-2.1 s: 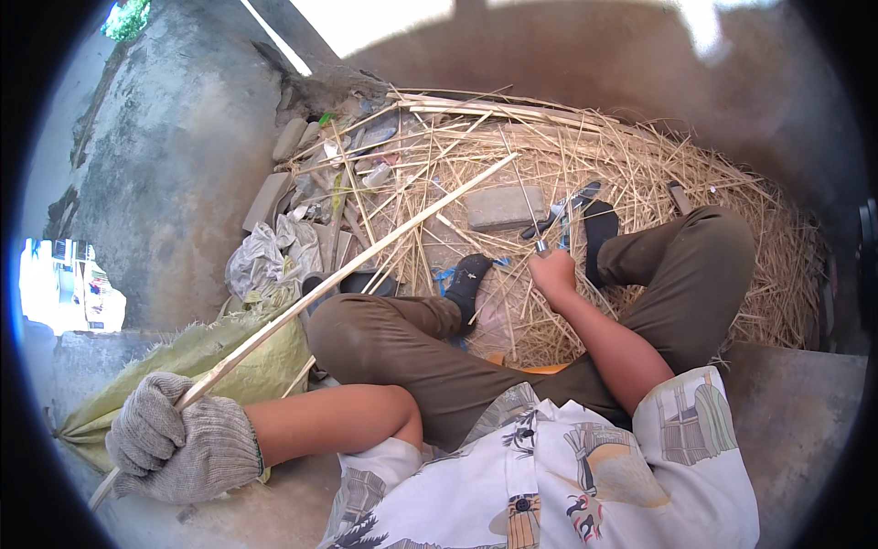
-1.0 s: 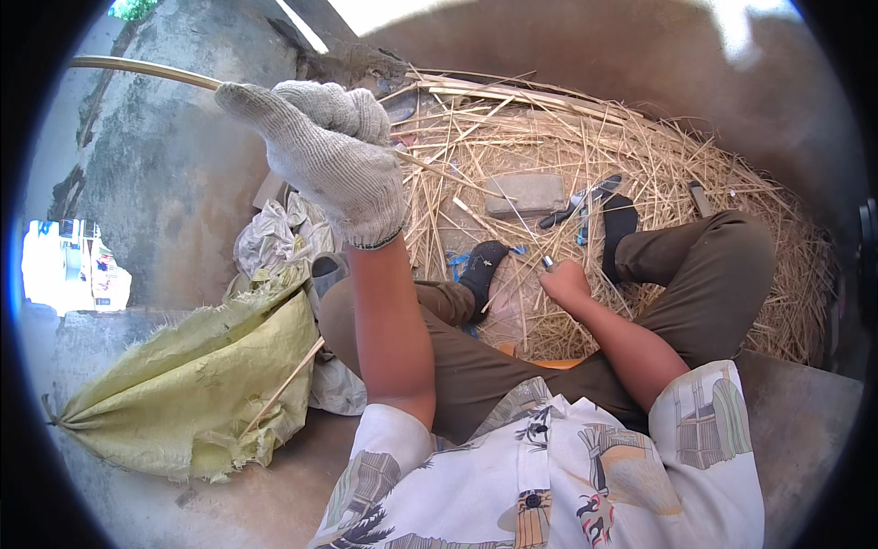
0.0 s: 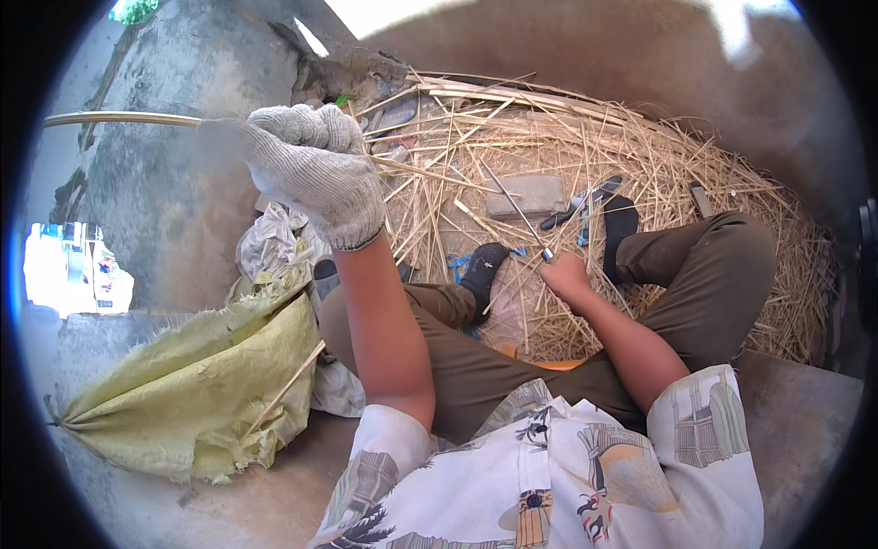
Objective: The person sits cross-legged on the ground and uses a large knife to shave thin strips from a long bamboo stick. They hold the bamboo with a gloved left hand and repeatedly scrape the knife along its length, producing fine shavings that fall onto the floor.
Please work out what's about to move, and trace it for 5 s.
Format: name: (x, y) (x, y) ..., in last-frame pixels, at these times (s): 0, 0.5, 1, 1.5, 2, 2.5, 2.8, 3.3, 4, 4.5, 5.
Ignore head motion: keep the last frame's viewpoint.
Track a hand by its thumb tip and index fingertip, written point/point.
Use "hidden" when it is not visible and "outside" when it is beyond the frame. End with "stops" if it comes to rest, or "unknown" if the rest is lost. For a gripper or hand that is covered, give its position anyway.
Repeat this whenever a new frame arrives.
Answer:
long bamboo strip: (380, 161) (378, 161) (353, 167) (293, 236) (285, 272) (287, 306) (289, 293) (301, 289) (297, 296) (311, 296) (303, 212)
large knife: (520, 213) (523, 211) (523, 211) (519, 187) (493, 211) (488, 214) (455, 205) (518, 175) (519, 191) (540, 201) (546, 185)
left hand: (215, 133)/(297, 146) (210, 139)/(294, 153) (174, 174)/(261, 175) (80, 356)/(157, 352) (86, 386)/(147, 389) (96, 452)/(153, 446) (108, 466)/(155, 448) (122, 469)/(157, 463) (120, 474)/(151, 463) (117, 460)/(149, 460) (93, 294)/(176, 286)
right hand: (544, 266)/(550, 271) (546, 266)/(552, 268) (538, 262)/(545, 268) (538, 254)/(544, 257) (534, 265)/(544, 267) (530, 267)/(539, 269) (514, 258)/(524, 256) (528, 248)/(531, 256) (534, 252)/(541, 254) (549, 253)/(554, 256) (544, 250)/(549, 256)

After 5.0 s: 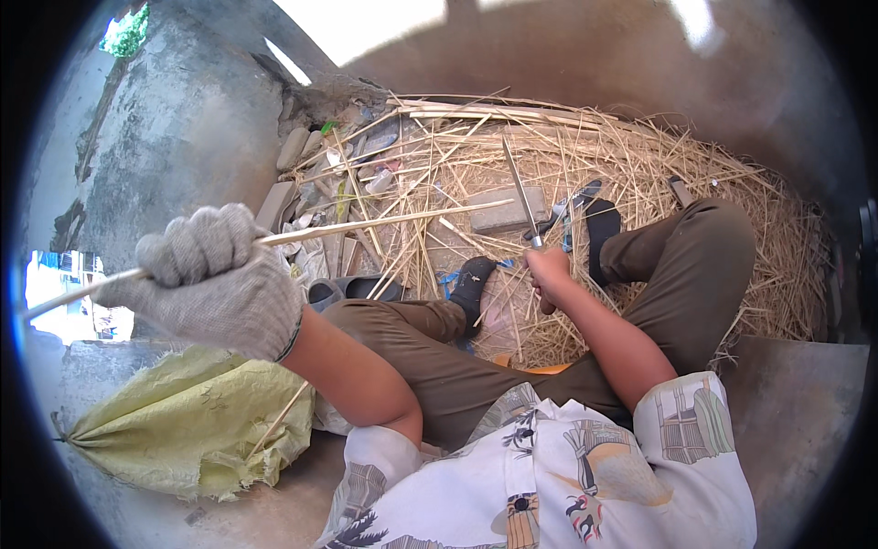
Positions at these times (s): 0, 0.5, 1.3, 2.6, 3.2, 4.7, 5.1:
long bamboo strip: (285, 237) (381, 184) (354, 182) (346, 186) (335, 190) (278, 306) (285, 322)
large knife: (523, 196) (516, 220) (500, 237) (482, 220) (480, 231) (459, 205) (494, 208)
left hand: (102, 314)/(177, 305) (201, 157)/(292, 184) (188, 174)/(273, 190) (190, 178)/(273, 188) (177, 195)/(258, 199) (111, 460)/(153, 444) (108, 464)/(154, 451)
right hand: (526, 260)/(531, 265) (524, 276)/(529, 282) (520, 288)/(525, 295) (513, 278)/(517, 284) (515, 287)/(523, 292) (505, 264)/(513, 264) (519, 266)/(524, 268)

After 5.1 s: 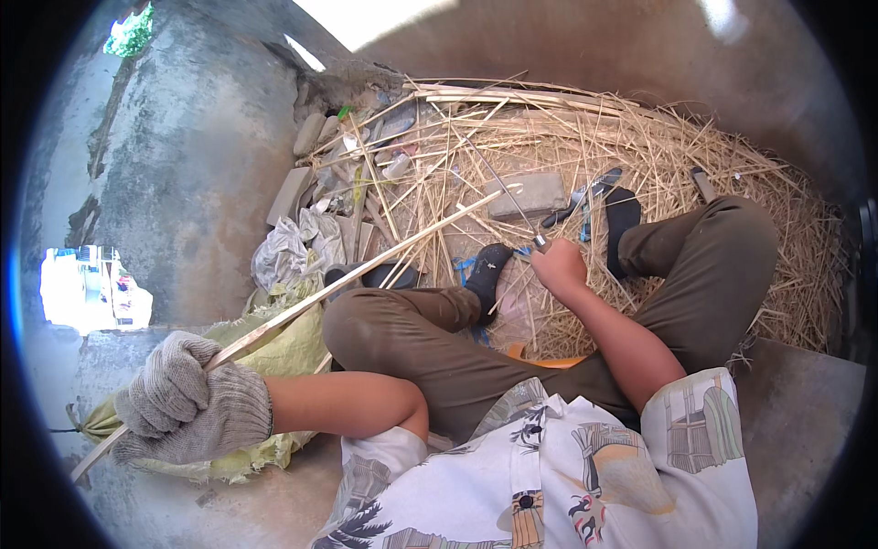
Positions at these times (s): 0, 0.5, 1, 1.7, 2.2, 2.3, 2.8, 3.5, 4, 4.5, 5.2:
long bamboo strip: (291, 314) (309, 323) (329, 197) (357, 161) (371, 173) (371, 173) (373, 174) (354, 171) stops
large knife: (510, 195) (557, 205) (544, 182) (452, 202) (427, 212) (424, 212) (439, 208) (423, 214) (418, 213) (433, 210) (415, 212)
left hand: (120, 452)/(164, 439) (140, 498)/(176, 484) (136, 259)/(236, 240) (219, 156)/(300, 152) (220, 174)/(304, 160) (216, 176)/(300, 162) (217, 182)/(297, 165) (217, 170)/(279, 164) (213, 179)/(276, 174) (214, 179)/(278, 180) (217, 184)/(291, 182)
right hand: (535, 255)/(540, 258) (557, 247)/(563, 251) (540, 245)/(543, 251) (487, 274)/(499, 278) (474, 285)/(486, 287) (471, 287)/(483, 287) (478, 285)/(488, 286) (475, 290)/(483, 290) (475, 287)/(483, 289) (480, 281)/(492, 280) (468, 287)/(481, 291)

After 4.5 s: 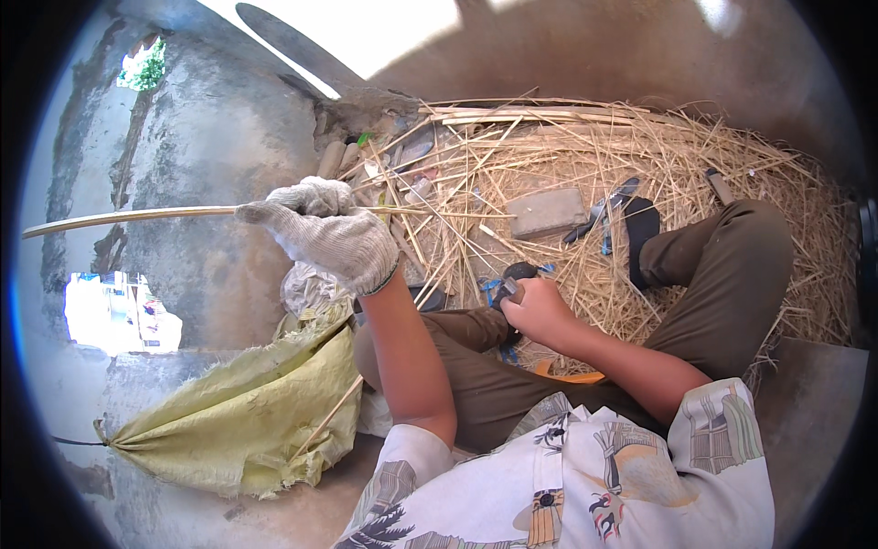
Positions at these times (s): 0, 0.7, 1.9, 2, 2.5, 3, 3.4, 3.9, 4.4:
long bamboo strip: (379, 210) (376, 208) (353, 197) (354, 196) (370, 208) (360, 216) (364, 215) (381, 210) (370, 213)
large knife: (456, 233) (438, 236) (454, 216) (453, 218) (440, 221) (425, 234) (420, 239) (424, 223) (434, 224)
left hand: (243, 216)/(304, 215) (247, 220)/(317, 216) (239, 221)/(272, 168) (230, 216)/(258, 167) (230, 226)/(263, 197) (217, 245)/(262, 214) (216, 243)/(273, 231) (216, 251)/(283, 225) (216, 256)/(276, 229)

